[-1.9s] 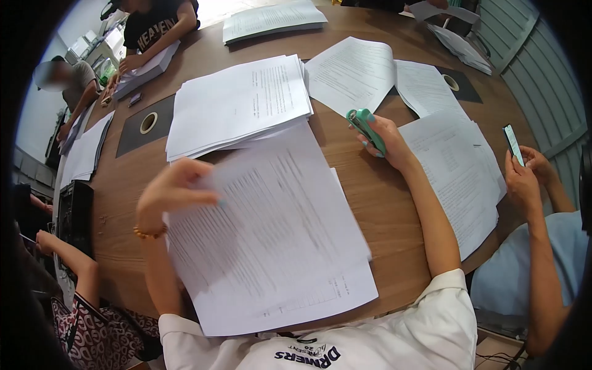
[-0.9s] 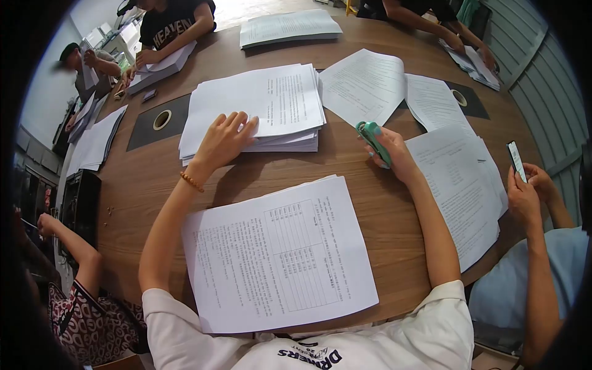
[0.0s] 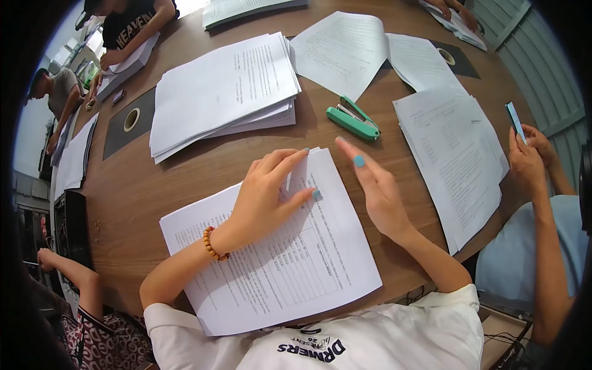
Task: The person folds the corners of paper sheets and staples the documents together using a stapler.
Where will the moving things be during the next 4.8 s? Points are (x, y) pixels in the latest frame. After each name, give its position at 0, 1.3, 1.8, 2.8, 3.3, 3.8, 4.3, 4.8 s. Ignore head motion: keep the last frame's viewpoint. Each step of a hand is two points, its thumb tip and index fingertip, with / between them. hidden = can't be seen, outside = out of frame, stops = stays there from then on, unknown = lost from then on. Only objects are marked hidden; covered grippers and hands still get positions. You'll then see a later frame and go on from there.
left hand: (308, 194)/(304, 154) (294, 204)/(304, 151) (299, 202)/(292, 172) (297, 216)/(293, 206) (299, 212)/(297, 198) (298, 218)/(297, 207) (296, 217)/(297, 208) (294, 214)/(296, 206)
right hand: (357, 160)/(344, 140) (334, 184)/(329, 152) (327, 212)/(321, 167) (325, 216)/(321, 170) (325, 209)/(336, 149) (328, 214)/(326, 169) (326, 212)/(328, 168) (330, 213)/(321, 182)

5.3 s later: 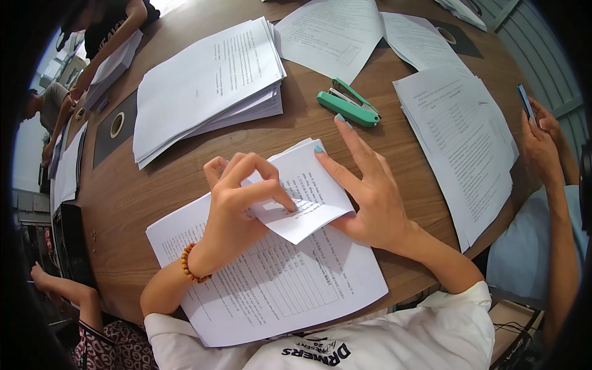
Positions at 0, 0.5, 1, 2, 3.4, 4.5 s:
set of printed sheets: (268, 250) (268, 251) (267, 251) (266, 250) (263, 260) (256, 270)
left hand: (286, 216)/(285, 208) (284, 219)/(287, 208) (280, 209)/(283, 201) (284, 209)/(286, 199) (293, 216)/(271, 174) (251, 235)/(241, 227)
right hand: (324, 213)/(319, 157) (322, 215)/(316, 167) (327, 209)/(321, 153) (326, 208)/(323, 154) (322, 226)/(310, 222) (327, 239)/(314, 241)

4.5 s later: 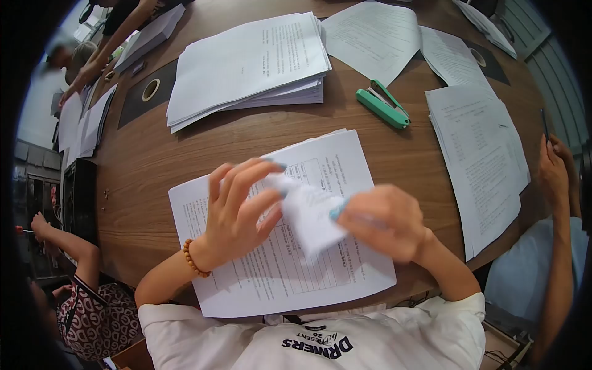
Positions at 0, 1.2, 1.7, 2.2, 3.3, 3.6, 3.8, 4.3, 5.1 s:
green stapler: (383, 105) (383, 105) (383, 105) (383, 105) (403, 93) (399, 129) (386, 138) (381, 136) (419, 107)
set of printed sheets: (282, 239) (287, 226) stops
left hand: (280, 207)/(279, 193) (310, 151)/(333, 123) (319, 147)/(334, 125) (319, 147)/(335, 126) (321, 145)/(333, 131) (323, 145)/(335, 132) (323, 146)/(336, 133) (325, 146)/(338, 133) (319, 156)/(319, 133)
right hand: (352, 220)/(342, 218) (358, 179)/(367, 134) (360, 176)/(366, 132) (360, 174)/(363, 130) (399, 79)/(391, 85) (387, 143)/(389, 122) (376, 161)/(377, 127) (367, 159)/(373, 133) (440, 84)/(398, 89)

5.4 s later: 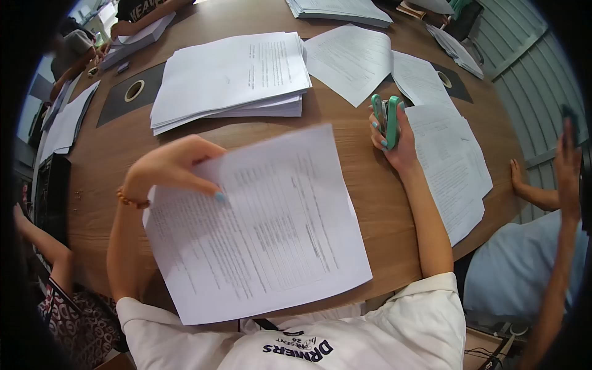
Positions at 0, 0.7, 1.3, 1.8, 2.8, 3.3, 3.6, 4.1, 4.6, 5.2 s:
green stapler: (387, 120) (383, 121) (363, 122) (361, 129) (368, 133) stops
set of printed sheets: (261, 227) (230, 73) (231, 73) (233, 79) stops
left hand: (212, 183)/(216, 160) (219, 92)/(231, 84) (224, 108)/(228, 92) (294, 177)/(296, 148) (296, 180)/(301, 145) (294, 180)/(302, 143) (291, 180)/(299, 166) (292, 185)/(296, 177) (293, 180)/(302, 170) (283, 186)/(300, 178)
right hand: (402, 103)/(368, 108) (398, 104)/(367, 110) (356, 125)/(361, 115) (358, 124)/(369, 105) (329, 188)/(336, 146) (325, 189)/(328, 150) (326, 195)/(328, 150) (324, 197)/(326, 154) (329, 190)/(327, 153) (330, 193)/(329, 153)

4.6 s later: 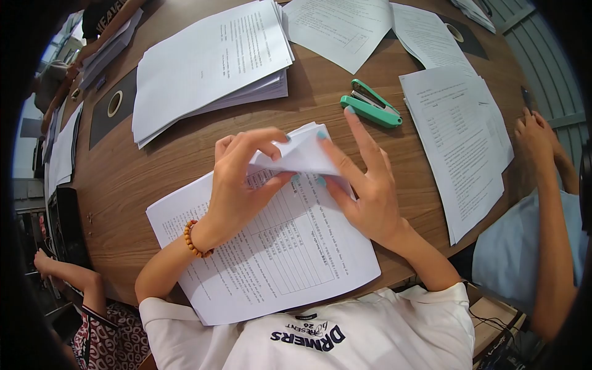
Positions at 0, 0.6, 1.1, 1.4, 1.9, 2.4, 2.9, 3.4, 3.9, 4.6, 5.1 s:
left hand: (285, 179)/(290, 170) (276, 183)/(291, 177) (281, 183)/(291, 180) (277, 183)/(288, 178) (280, 184)/(287, 181) (279, 185)/(289, 180) (280, 185)/(294, 178) (280, 184)/(292, 182) (265, 187)/(256, 164) (249, 210)/(237, 215) (258, 200)/(250, 159)
right hand: (327, 183)/(318, 144) (330, 185)/(321, 144) (330, 187)/(321, 147) (329, 183)/(320, 147) (333, 185)/(318, 152) (327, 184)/(331, 131) (329, 185)/(323, 144) (333, 185)/(329, 151) (328, 200)/(328, 195) (311, 273)/(309, 271) (332, 225)/(326, 225)

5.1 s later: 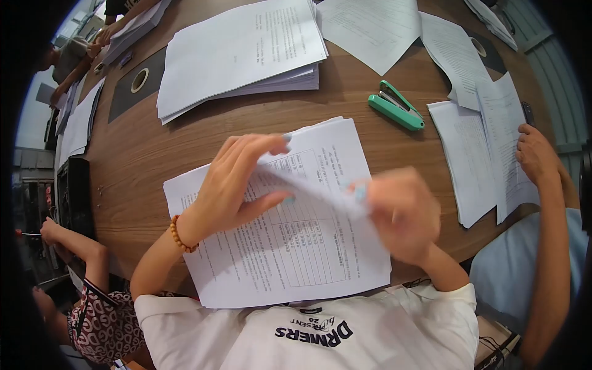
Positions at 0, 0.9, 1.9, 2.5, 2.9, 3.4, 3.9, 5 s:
green stapler: (396, 108) (396, 108) (393, 93) (381, 133) (375, 130) (376, 126) (394, 132) (394, 137)
left hand: (285, 181)/(286, 138) (312, 133)/(335, 114) (316, 133)/(333, 116) (320, 139)/(339, 121) (321, 137)/(338, 122) (323, 136)/(341, 123) (321, 132)/(340, 122) (321, 130)/(332, 121)
right hand: (355, 213)/(351, 211) (352, 164)/(360, 126) (385, 106)/(397, 87) (373, 154)/(386, 125) (367, 159)/(377, 132) (363, 143)/(385, 128) (379, 162)/(387, 121) (370, 164)/(392, 125)

